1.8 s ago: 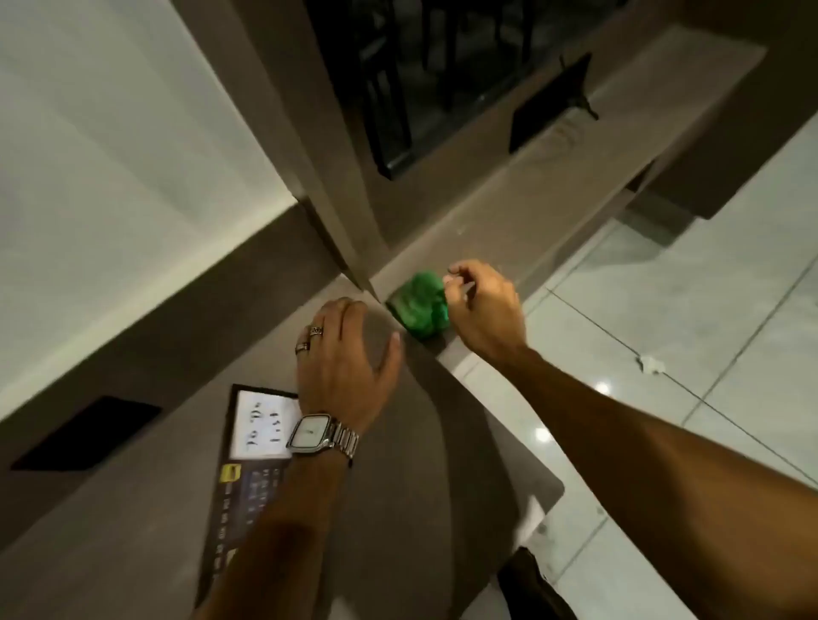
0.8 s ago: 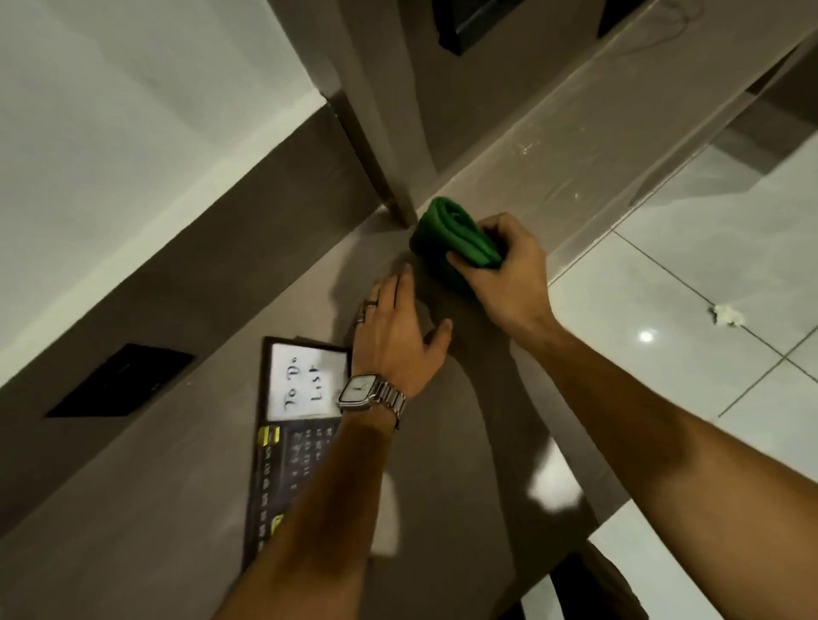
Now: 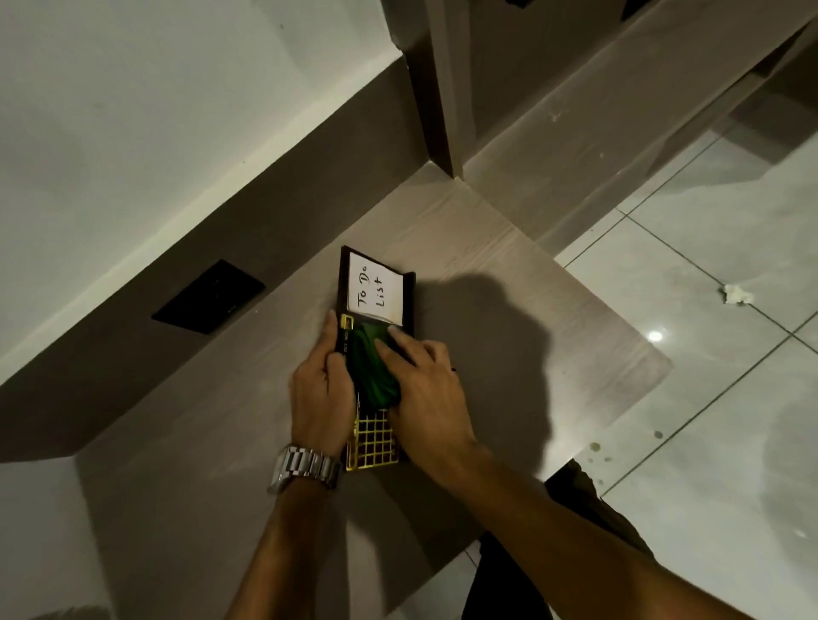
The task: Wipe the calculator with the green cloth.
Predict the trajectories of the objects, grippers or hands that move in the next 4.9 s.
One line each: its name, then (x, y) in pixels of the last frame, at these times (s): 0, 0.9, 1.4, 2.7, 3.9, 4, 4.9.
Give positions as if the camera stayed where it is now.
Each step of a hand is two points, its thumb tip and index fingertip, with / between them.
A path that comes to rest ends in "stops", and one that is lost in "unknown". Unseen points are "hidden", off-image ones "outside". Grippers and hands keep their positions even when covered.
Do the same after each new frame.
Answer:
green cloth: (372, 367) (391, 370) (387, 386) (382, 398) (384, 359) (388, 362) (430, 363)
calculator-like desk calendar with to-do note: (374, 364) (378, 373) (376, 379) (377, 389) (382, 392) (381, 390) (382, 383)
left hand: (334, 349)/(337, 306) (335, 367)/(333, 326) (335, 371)/(335, 332) (335, 377)/(339, 338) (339, 379)/(341, 336) (339, 380)/(342, 335) (376, 391)/(343, 330)
right hand: (390, 391)/(377, 335) (405, 385)/(395, 351) (405, 397)/(389, 360) (399, 398)/(363, 383) (398, 354)/(370, 334) (404, 362)/(376, 342) (432, 353)/(436, 343)

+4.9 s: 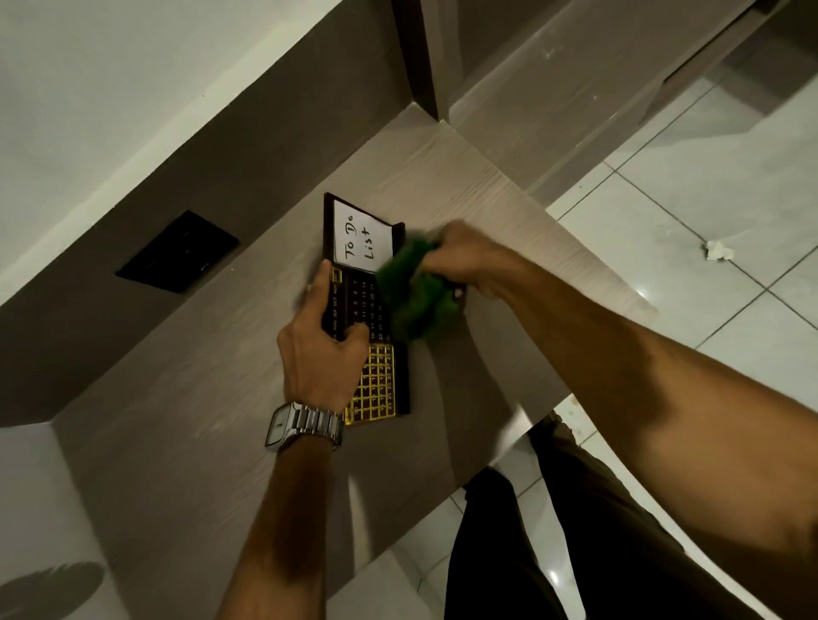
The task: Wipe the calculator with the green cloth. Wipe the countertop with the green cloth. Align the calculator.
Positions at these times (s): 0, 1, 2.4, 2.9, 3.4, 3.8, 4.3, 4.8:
green cloth: (417, 291) (430, 321) (417, 315) (414, 348) (515, 157) (508, 107) (510, 140) (533, 132)
calculator-like desk calendar with to-do note: (366, 309) (368, 306) (362, 309) (354, 330) (399, 270) (399, 270) (399, 270) (410, 259)
left hand: (360, 320)/(322, 255) (361, 318)/(324, 254) (354, 320)/(315, 258) (347, 336)/(313, 281) (435, 202)/(393, 144) (518, 172)/(452, 130) (514, 188)/(459, 156) (425, 215)/(352, 154)
right hand: (418, 281)/(422, 272) (422, 307)/(421, 297) (419, 306)/(416, 290) (405, 337)/(401, 312) (528, 139)/(524, 124) (524, 108)/(506, 80) (505, 163)/(491, 147) (381, 149)/(371, 148)

